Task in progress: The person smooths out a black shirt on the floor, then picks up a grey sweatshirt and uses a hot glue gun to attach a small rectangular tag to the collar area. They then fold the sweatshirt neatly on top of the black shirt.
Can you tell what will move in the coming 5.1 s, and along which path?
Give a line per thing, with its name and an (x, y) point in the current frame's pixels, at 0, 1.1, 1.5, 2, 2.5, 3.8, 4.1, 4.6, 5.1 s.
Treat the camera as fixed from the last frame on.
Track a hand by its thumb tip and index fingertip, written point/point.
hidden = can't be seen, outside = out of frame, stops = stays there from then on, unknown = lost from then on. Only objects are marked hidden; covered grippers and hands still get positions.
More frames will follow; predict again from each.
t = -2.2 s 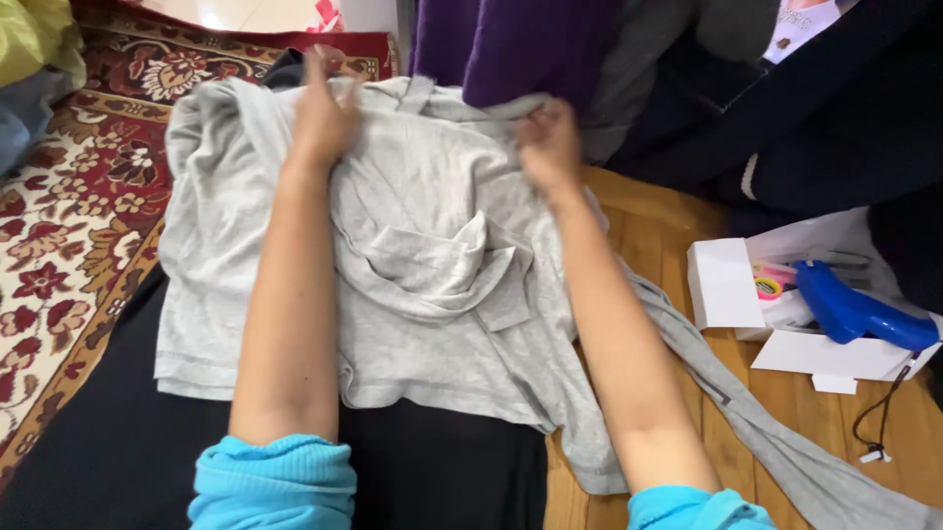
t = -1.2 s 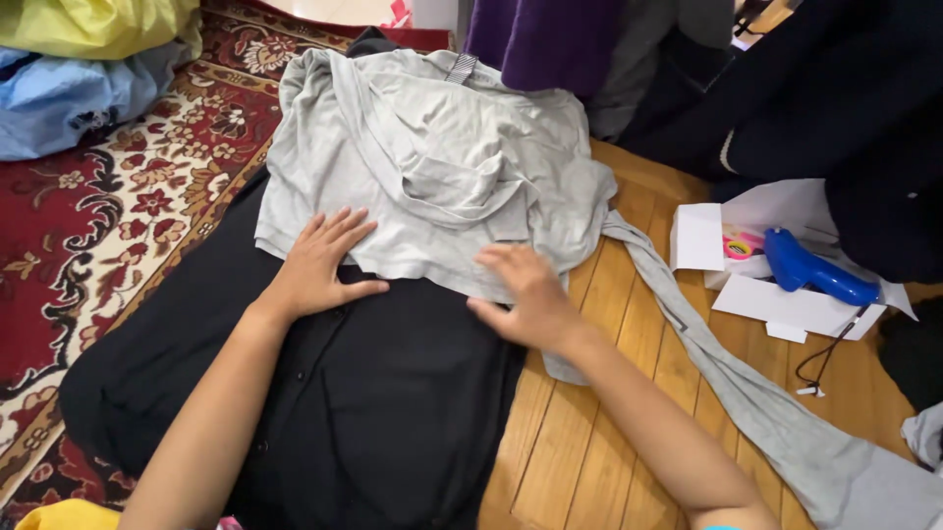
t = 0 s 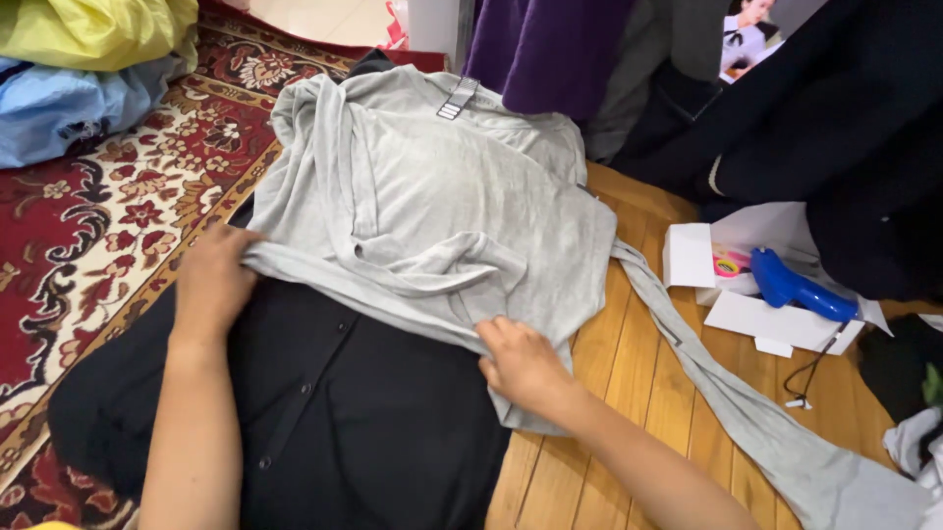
grey long-sleeve sweatshirt: (435, 221) (346, 361) (369, 365) (368, 336) (383, 319) (413, 264) (405, 257) (403, 252) (415, 252)
left hand: (247, 268)/(262, 240) outside outside (203, 338)/(157, 320) (292, 235)/(299, 232) (360, 120)/(364, 124) (370, 138)/(359, 122) (310, 22)/(315, 7) (414, 95)/(404, 78)
right hand: (487, 360)/(478, 338) outside outside (377, 445)/(362, 392) (299, 403)/(298, 343) (461, 105)/(456, 97) (418, 91)/(422, 53) (435, 20)/(446, 6) (477, 84)/(476, 77)

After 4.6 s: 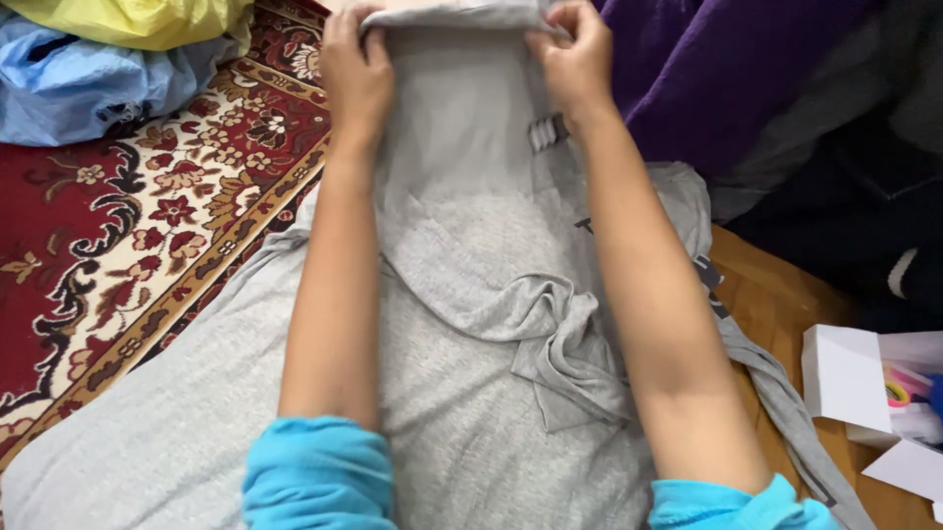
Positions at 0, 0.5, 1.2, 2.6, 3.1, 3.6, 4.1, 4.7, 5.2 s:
grey long-sleeve sweatshirt: (457, 339) (469, 327) (441, 376) (419, 346) (431, 325) (432, 327) (461, 340) (470, 359) (457, 430)
left hand: (372, 30)/(382, 11) (491, 130)/(478, 104) (332, 195)/(363, 172) (378, 174)/(372, 160) (403, 174)/(417, 148) (430, 174)/(433, 153) (558, 324)/(584, 301) (592, 311)/(594, 306) (543, 399)/(560, 381)
right hand: (530, 36)/(549, 19) (569, 118)/(568, 109) (570, 415)/(598, 378) (459, 133)/(462, 129) (416, 116)/(430, 116) (562, 213)/(573, 191) (684, 341)/(682, 340) (744, 459)/(745, 446) outside

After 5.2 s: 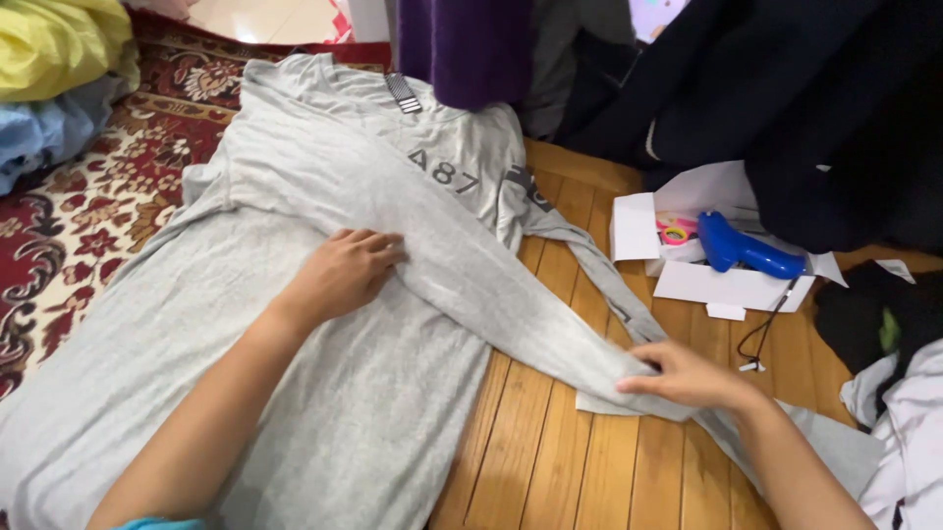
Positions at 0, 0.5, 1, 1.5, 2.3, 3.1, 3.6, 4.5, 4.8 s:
grey long-sleeve sweatshirt: (302, 287) (306, 299) (288, 283) (316, 283) (320, 281) (305, 288) (326, 269) (369, 278) (374, 279)
left hand: (389, 274)/(401, 260) (324, 189)/(330, 174) (376, 227)/(390, 235) (300, 203)/(291, 177) (216, 218)/(210, 187) (428, 255)/(415, 207) (522, 240)/(535, 210) (612, 343)/(621, 331) (722, 425)/(757, 423)
right hand: (623, 387)/(619, 377) (749, 330)/(736, 330) (602, 262)/(580, 214) (375, 214)/(365, 187) (413, 222)/(424, 205) (591, 387)/(585, 343) (788, 437)/(804, 401) outside outside

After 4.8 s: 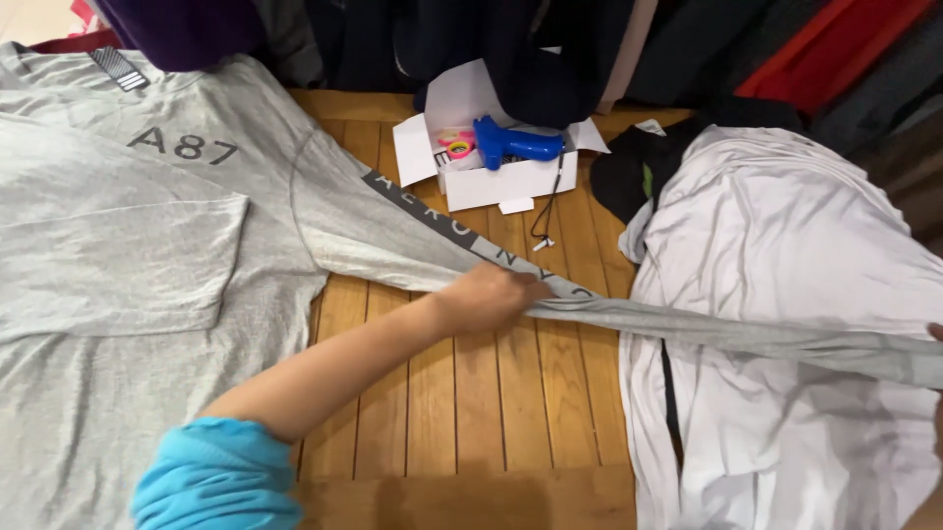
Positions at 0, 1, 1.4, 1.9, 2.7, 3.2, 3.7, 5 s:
grey long-sleeve sweatshirt: (125, 280) (310, 235) (309, 228) (231, 251) (120, 272) (125, 276) (121, 283) (74, 321)
left hand: (520, 304)/(546, 292) (709, 379)/(729, 337) (741, 430)/(765, 401) (818, 350)/(814, 297) (338, 206)/(339, 181) (360, 225)/(370, 185) (411, 266)/(414, 268) outside
right hand: (884, 368)/(896, 363) (856, 360)/(844, 351) (871, 390)/(862, 380) (805, 324)/(797, 307) (548, 282)/(546, 283) (546, 282)/(542, 272) (549, 296)/(568, 265) (239, 156)/(227, 164)

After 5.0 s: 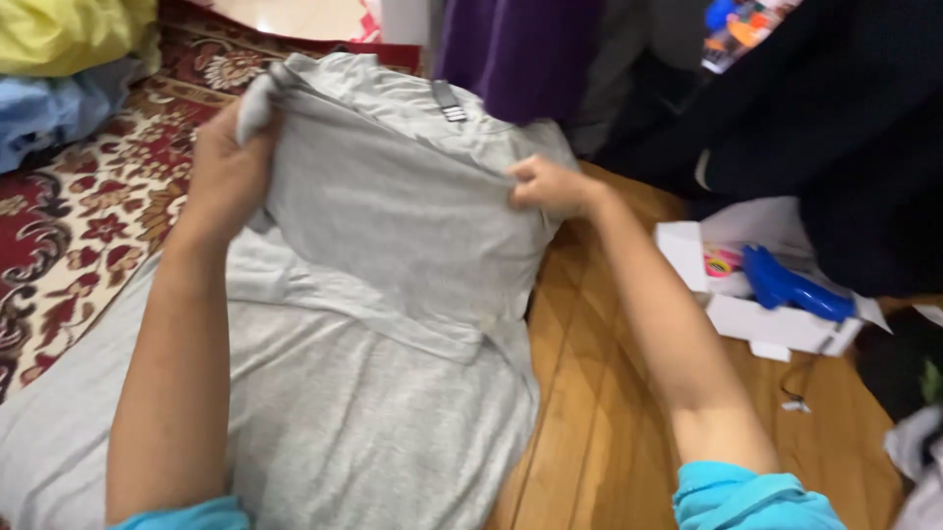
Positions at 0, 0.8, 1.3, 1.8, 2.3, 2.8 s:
grey long-sleeve sweatshirt: (346, 302) (375, 289) (353, 299) (348, 305) (355, 288) (340, 330)
left hand: (270, 122)/(288, 109) (305, 164)/(286, 142) (352, 182)/(317, 157) (222, 223)/(195, 207) (237, 225)/(214, 227) (107, 346)/(89, 368)
right hand: (519, 202)/(500, 204) (537, 162)/(559, 164) (434, 209)/(446, 167) (362, 323)/(366, 260) (356, 300)/(358, 259) (430, 524)/(400, 473)

